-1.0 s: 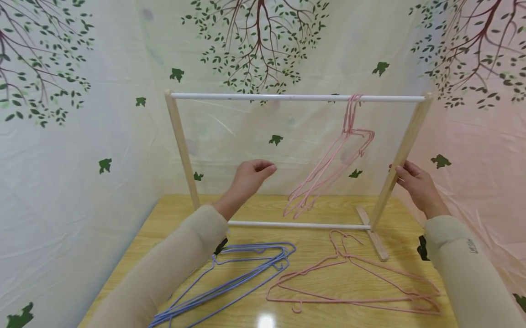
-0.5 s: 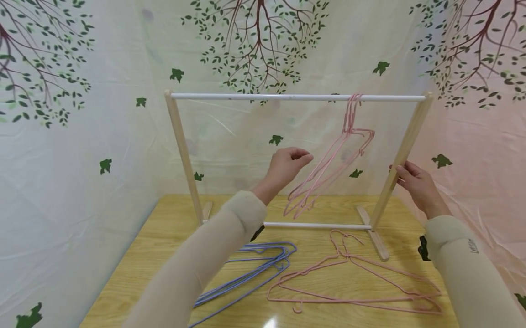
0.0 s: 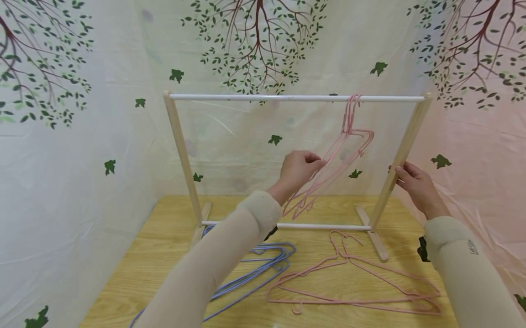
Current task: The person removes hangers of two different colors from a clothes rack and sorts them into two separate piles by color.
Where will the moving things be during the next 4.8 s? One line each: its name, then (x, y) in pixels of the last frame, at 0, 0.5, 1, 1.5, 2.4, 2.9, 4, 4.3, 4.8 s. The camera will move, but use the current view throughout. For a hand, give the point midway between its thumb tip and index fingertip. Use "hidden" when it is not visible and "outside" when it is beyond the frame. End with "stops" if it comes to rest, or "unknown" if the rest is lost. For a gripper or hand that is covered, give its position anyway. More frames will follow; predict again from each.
pink wire hanger: (332, 160) (331, 156) (328, 151) (311, 150) (279, 148) (261, 158) (246, 205) (249, 220) (260, 241)
left hand: (325, 163) (319, 157) (309, 153) (287, 155) (253, 158) (233, 171) (220, 221) (219, 234) (225, 251)

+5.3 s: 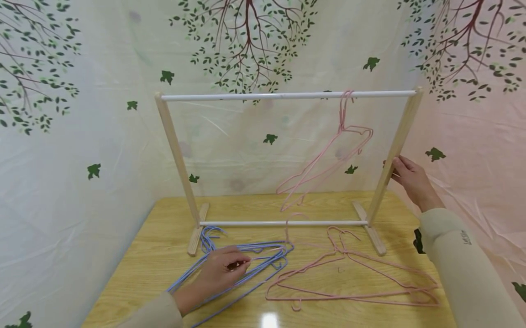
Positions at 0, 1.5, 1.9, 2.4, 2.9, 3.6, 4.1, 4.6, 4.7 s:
pink wire hanger: (289, 258) (343, 268) stops
left hand: (252, 263) (319, 255) (317, 258) (304, 245) (279, 215) (277, 164) (305, 161) (307, 166) (307, 165)

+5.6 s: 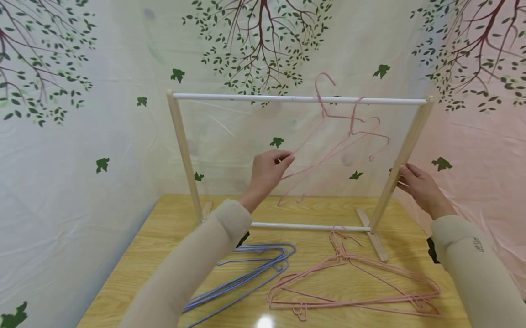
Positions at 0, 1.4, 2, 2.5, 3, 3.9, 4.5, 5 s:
pink wire hanger: (327, 142) (277, 167) (247, 179) (245, 207) (251, 236) (325, 261) (344, 272) (350, 278)
left hand: (295, 156) (239, 184) (216, 196) (216, 219) (229, 244) (288, 265) (316, 269) (314, 267)

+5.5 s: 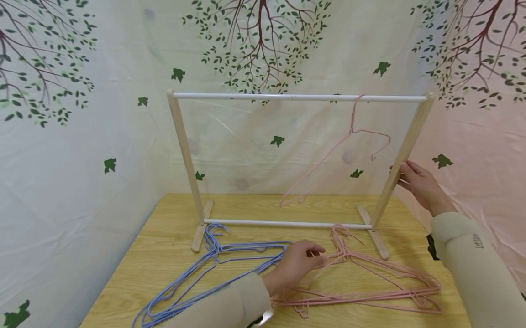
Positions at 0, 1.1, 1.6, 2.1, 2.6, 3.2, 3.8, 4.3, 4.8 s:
pink wire hanger: (342, 161) (342, 161) (340, 160) (340, 146) (338, 147) (317, 174) (306, 203) (323, 229) (346, 252)
left hand: (328, 256) (327, 162) (321, 163) (313, 155) (297, 161) (273, 179) (266, 208) (286, 233) (307, 249)

